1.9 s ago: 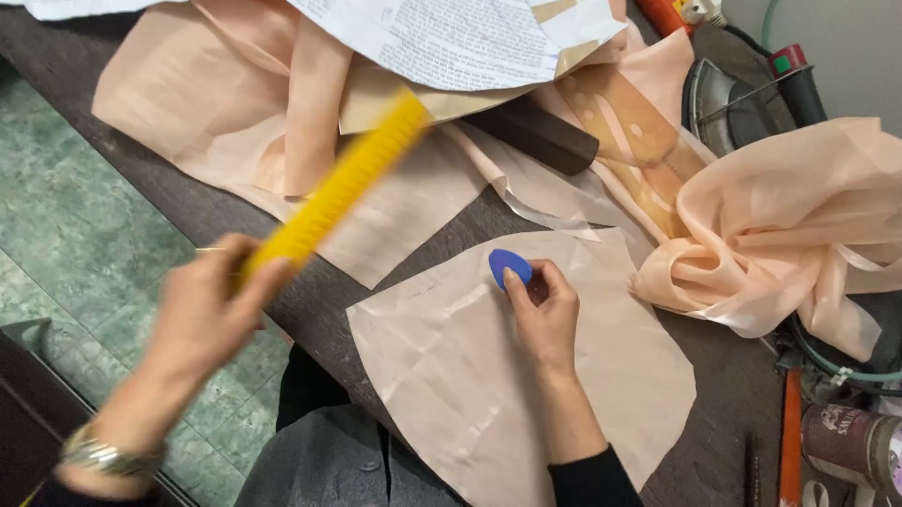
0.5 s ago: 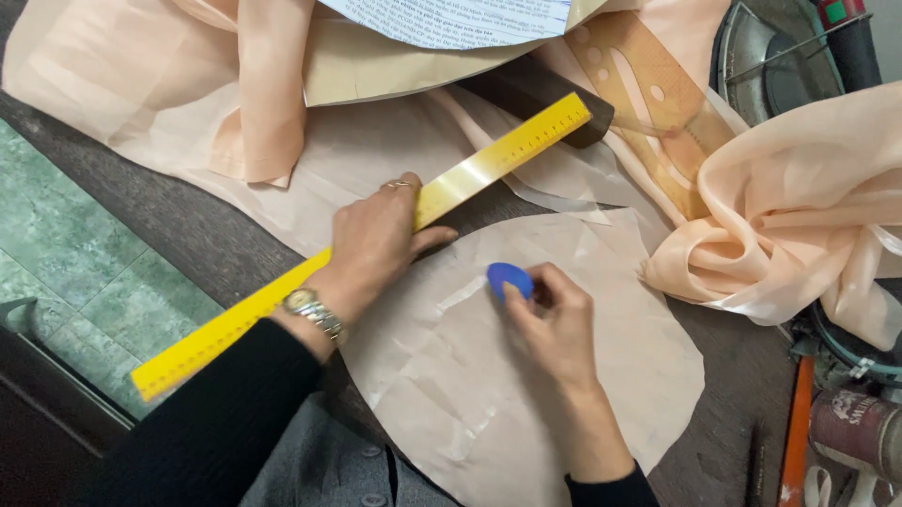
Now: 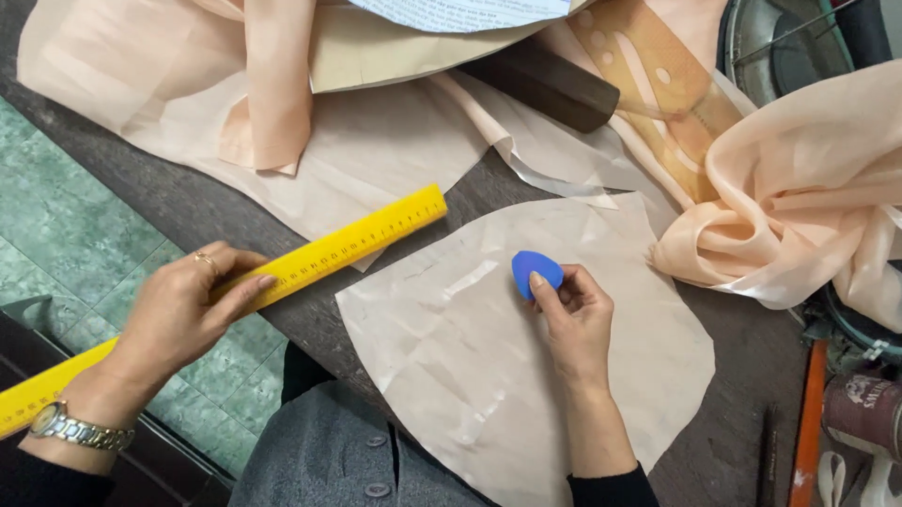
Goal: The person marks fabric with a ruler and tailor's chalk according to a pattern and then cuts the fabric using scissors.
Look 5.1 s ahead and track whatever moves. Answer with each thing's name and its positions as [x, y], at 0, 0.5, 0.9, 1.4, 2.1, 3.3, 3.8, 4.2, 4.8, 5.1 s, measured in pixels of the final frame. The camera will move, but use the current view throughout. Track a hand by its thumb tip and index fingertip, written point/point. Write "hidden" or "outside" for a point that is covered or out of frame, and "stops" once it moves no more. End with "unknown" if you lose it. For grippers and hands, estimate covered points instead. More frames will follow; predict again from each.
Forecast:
yellow ruler: [225, 296] [235, 316] [238, 315] [238, 316] [241, 315] [247, 326] [252, 326] [251, 326] [253, 356] [253, 355]
blue tailor's chalk: [536, 272] [526, 269] [525, 271] stops
left hand: [267, 281]/[266, 267] [280, 300]/[285, 281] [283, 300]/[288, 278] [285, 299]/[290, 280] [289, 298]/[292, 277] [295, 310]/[295, 289] [296, 309]/[298, 288] [293, 309]/[296, 290] [303, 328]/[306, 304] [303, 325]/[306, 305]
right hand: [535, 275]/[540, 289] [524, 273]/[530, 285] [523, 274]/[530, 288] [521, 277]/[526, 291] [521, 279]/[527, 279] stops

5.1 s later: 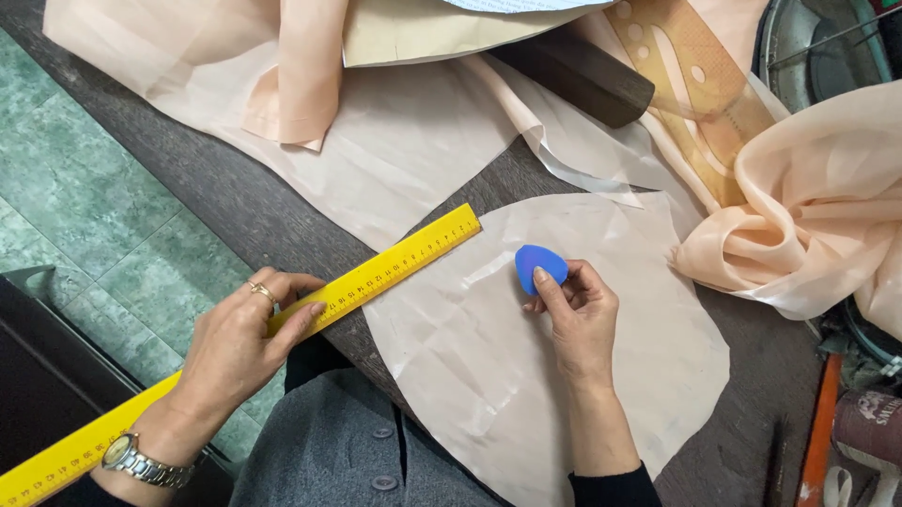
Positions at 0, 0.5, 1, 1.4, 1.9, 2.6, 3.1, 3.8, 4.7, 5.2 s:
yellow ruler: [268, 334] [271, 333] [282, 326] [283, 324] [283, 325] [286, 323] [289, 322] [308, 274] [335, 276] [221, 180]
blue tailor's chalk: [540, 266] [533, 267] [407, 300] [392, 301] [389, 302] [387, 307] [418, 295] [395, 293] [407, 325] [446, 313]
left hand: [320, 306]/[323, 287] [320, 309]/[323, 285] [322, 310]/[325, 290] [319, 312]/[324, 291] [317, 312]/[320, 292] [321, 309]/[322, 290] [322, 309]/[325, 289] [337, 274]/[332, 240] [364, 287]/[350, 238] [201, 154]/[205, 138]
right hand: [538, 272]/[542, 273] [530, 274]/[534, 273] [403, 308]/[413, 302] [391, 305]/[400, 304] [388, 308]/[394, 307] [388, 311]/[390, 309] [422, 305]/[427, 305] [397, 301]/[406, 302] [407, 332]/[415, 329] [443, 325]/[448, 318]

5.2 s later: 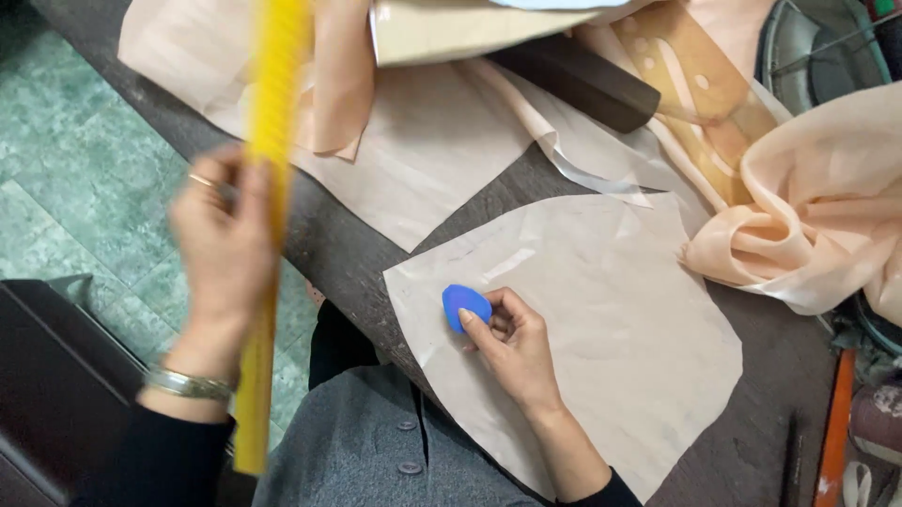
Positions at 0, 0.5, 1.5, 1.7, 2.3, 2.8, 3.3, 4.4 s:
yellow ruler: [271, 183] [233, 148] [334, 166] [329, 165] [288, 176] [300, 186] [323, 168] [386, 335]
blue tailor's chalk: [465, 306] [474, 306] [418, 308] [398, 303] [352, 318] [360, 325] [386, 281] [511, 291]
left hand: [255, 160]/[258, 147] [209, 118]/[194, 136] [327, 152]/[337, 169] [341, 181]/[345, 206] [298, 194]/[303, 210] [309, 205]/[319, 218] [309, 109]/[322, 118] [384, 302]/[371, 297]
right hand: [462, 316]/[467, 310] [472, 317]/[478, 309] [413, 310]/[420, 314] [391, 304]/[400, 313] [346, 324]/[356, 327] [355, 329]/[364, 334] [381, 288]/[392, 289] [509, 301]/[511, 295]

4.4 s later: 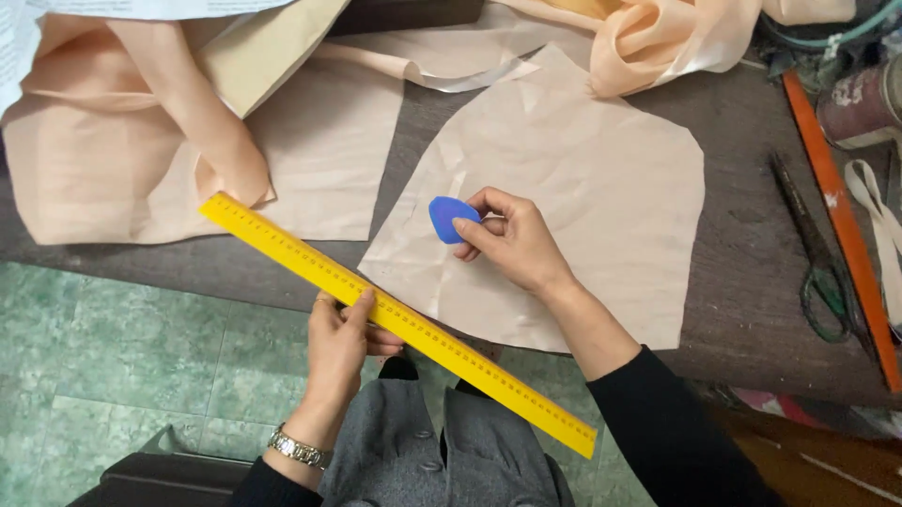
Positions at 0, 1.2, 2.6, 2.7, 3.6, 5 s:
yellow ruler: [388, 315] [410, 310] stops
blue tailor's chalk: [452, 218] [390, 250] [390, 252] [390, 252] [393, 248] [388, 254]
left hand: [366, 292]/[358, 296] [383, 291]/[384, 294] stops
right hand: [455, 227]/[456, 222] [396, 252]/[396, 246] [396, 253]/[397, 248] [396, 253]/[397, 248] [401, 247]/[402, 242] [396, 253]/[394, 250]

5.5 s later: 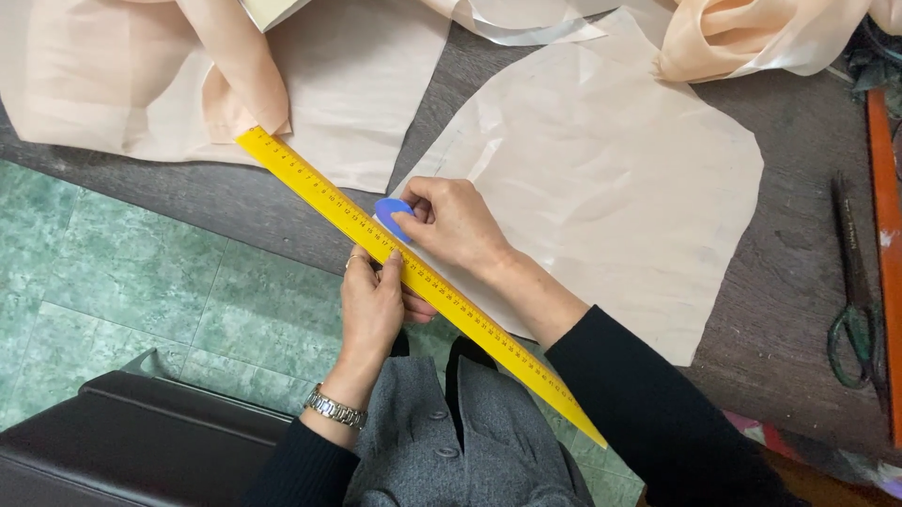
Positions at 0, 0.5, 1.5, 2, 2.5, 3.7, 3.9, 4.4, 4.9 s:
yellow ruler: [414, 275] [416, 275] [420, 286] [423, 285] [420, 283] [432, 292] stops
blue tailor's chalk: [393, 215] [379, 208] [451, 232] [423, 227] [397, 221] [444, 245] [430, 240] [411, 235] [495, 297]
left hand: [389, 251]/[391, 257] [389, 249]/[389, 256] [404, 270]/[399, 267] [403, 264]/[400, 263] [400, 262]/[398, 262] [416, 279]/[413, 278] [417, 275]/[414, 274] [417, 274]/[410, 273] [422, 272]/[416, 282]
right hand: [402, 217]/[400, 214] [387, 212]/[387, 208] [461, 239]/[463, 233] [433, 231]/[432, 226] [408, 224]/[404, 219] [455, 249]/[456, 247] [441, 242]/[439, 239] [421, 240]/[420, 236] [500, 298]/[509, 302]

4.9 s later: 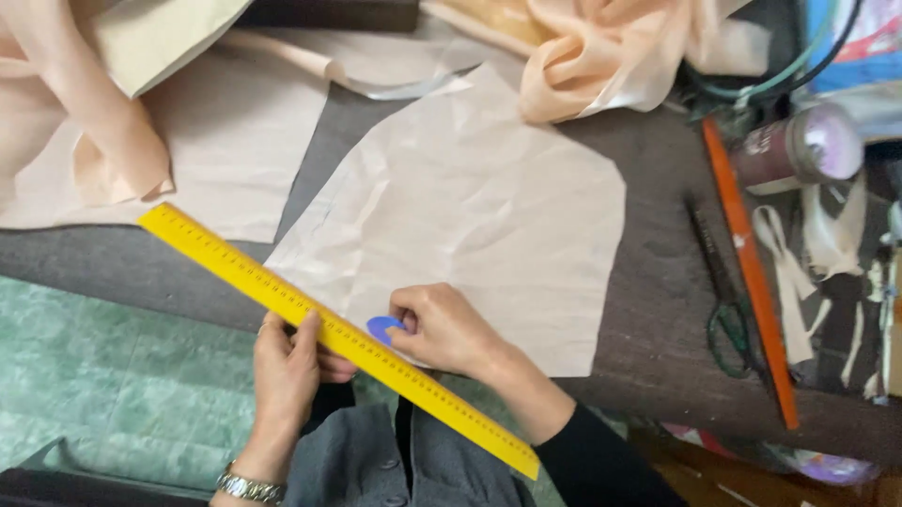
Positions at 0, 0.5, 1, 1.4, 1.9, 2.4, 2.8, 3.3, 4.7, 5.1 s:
yellow ruler: [327, 328] [339, 344] [356, 349] [356, 357] [351, 361] [355, 358] [353, 353] [353, 356] [349, 351] [358, 341]
blue tailor's chalk: [385, 330] [381, 325] [399, 323] [397, 325] [390, 332] [398, 317] [405, 302] [428, 293] [468, 285] [476, 281]
left hand: [315, 313]/[311, 323] [314, 326]/[315, 324] [328, 333]/[328, 331] [330, 345]/[330, 342] [327, 351]/[326, 351] [329, 348]/[328, 343] [324, 340]/[326, 337] [320, 342]/[320, 338] [322, 347]/[317, 345] [326, 333]/[323, 332]
right hand: [389, 329]/[400, 333] [384, 325]/[397, 327] [401, 324]/[410, 323] [397, 326]/[409, 325] [392, 332]/[404, 331] [409, 316]/[408, 309] [415, 301]/[415, 296] [436, 295]/[437, 286] [479, 288]/[478, 282] [485, 282]/[486, 277]

